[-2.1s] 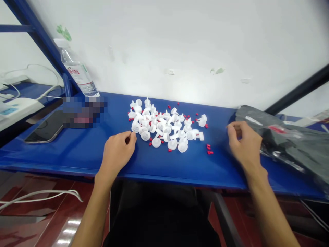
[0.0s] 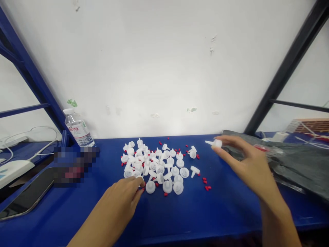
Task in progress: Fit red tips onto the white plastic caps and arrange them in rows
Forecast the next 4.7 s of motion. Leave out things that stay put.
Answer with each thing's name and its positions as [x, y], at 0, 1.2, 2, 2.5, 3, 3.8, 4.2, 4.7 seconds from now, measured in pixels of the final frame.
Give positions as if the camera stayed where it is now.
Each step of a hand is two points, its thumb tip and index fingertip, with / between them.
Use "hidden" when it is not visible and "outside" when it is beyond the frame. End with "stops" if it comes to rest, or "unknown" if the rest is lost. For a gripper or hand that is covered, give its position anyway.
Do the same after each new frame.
white plastic nozzle cap: [216, 144] [172, 171] [168, 178] [169, 180] [160, 187] [125, 151] [117, 144] [116, 144]
small red tip: [142, 187] [150, 178] [158, 180] [157, 179] [157, 177] [123, 148] [115, 142] [115, 141]
left hand: [138, 188]/[144, 190] [149, 180]/[150, 178] [157, 183]/[162, 179] [157, 184]/[166, 181] [161, 179]/[162, 176] [118, 127]/[118, 128] [118, 142]/[117, 141] [114, 138]/[116, 136]
right hand: [214, 148]/[216, 140] [173, 177]/[171, 166] [167, 187]/[165, 173] [168, 192]/[168, 178] [152, 200]/[162, 186] [179, 172]/[179, 158] [177, 174]/[175, 161] [178, 175]/[177, 162]

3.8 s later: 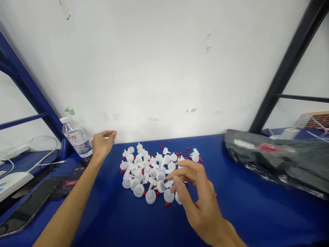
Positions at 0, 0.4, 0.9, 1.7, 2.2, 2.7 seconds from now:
white plastic nozzle cap: [123, 158] [117, 151] stops
small red tip: [121, 154] [115, 148] stops
pile of white plastic caps: [152, 172] [152, 172] [152, 172] [167, 176] [172, 178] [168, 176]
left hand: [116, 134]/[116, 134] [117, 148]/[117, 147] [112, 145]/[115, 143] [152, 143]/[155, 142] [157, 142]/[161, 140] [136, 142]/[144, 144]
right hand: [179, 182]/[178, 167] [177, 184]/[174, 169] [178, 186]/[175, 171] [200, 179]/[192, 171] [215, 162]/[207, 156] [176, 139]/[172, 138]

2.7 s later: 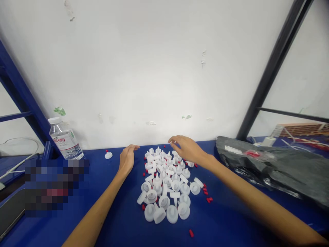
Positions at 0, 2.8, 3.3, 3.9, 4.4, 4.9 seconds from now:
clear bag of red tips: [253, 154] [244, 145] [244, 147] [247, 149] [255, 149] [250, 152]
right hand: [174, 144]/[170, 143] [254, 149]/[245, 145] [248, 152]/[241, 148] [249, 153]/[248, 154] [256, 153]/[253, 154] [260, 149]/[260, 150]

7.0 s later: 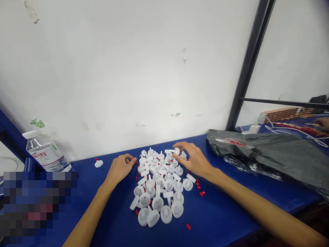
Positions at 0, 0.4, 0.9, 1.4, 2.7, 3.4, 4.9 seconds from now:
white plastic nozzle cap: [176, 152] [174, 155] [170, 159] [169, 165] [115, 157] [113, 160] [112, 160]
small red tip: [136, 164] [145, 163] [161, 160] [163, 165] [113, 153] [108, 157] [111, 156]
left hand: [136, 158]/[135, 162] [135, 158]/[136, 159] [162, 161]/[163, 160] [166, 167]/[167, 166] [113, 154]/[113, 152] [111, 157]/[112, 155] [165, 161]/[167, 161]
right hand: [176, 156]/[174, 148] [173, 160]/[172, 152] [170, 167]/[168, 155] [169, 174]/[167, 162] [176, 161]/[170, 156] [176, 162]/[169, 162] [169, 169]/[166, 159]

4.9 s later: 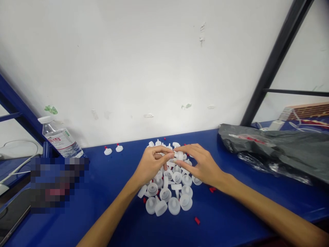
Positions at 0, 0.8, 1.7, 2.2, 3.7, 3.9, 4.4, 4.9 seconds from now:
white plastic nozzle cap: [178, 156] [181, 153] [181, 155] [180, 156] [131, 146] stops
small red tip: hidden [145, 154] [174, 154] [173, 155] [129, 142] stops
left hand: [175, 153]/[176, 153] [144, 153]/[145, 153] [174, 156]/[176, 151] [175, 156]/[176, 155] [130, 143]/[131, 141] [130, 143]/[131, 141] [130, 142]/[130, 136] [146, 169]/[142, 168]
right hand: [178, 162]/[175, 152] [180, 159]/[178, 151] [179, 163]/[178, 148] [179, 164]/[179, 150] [186, 151]/[184, 137] [186, 151]/[183, 138] [194, 140]/[190, 134] [190, 157]/[189, 152]

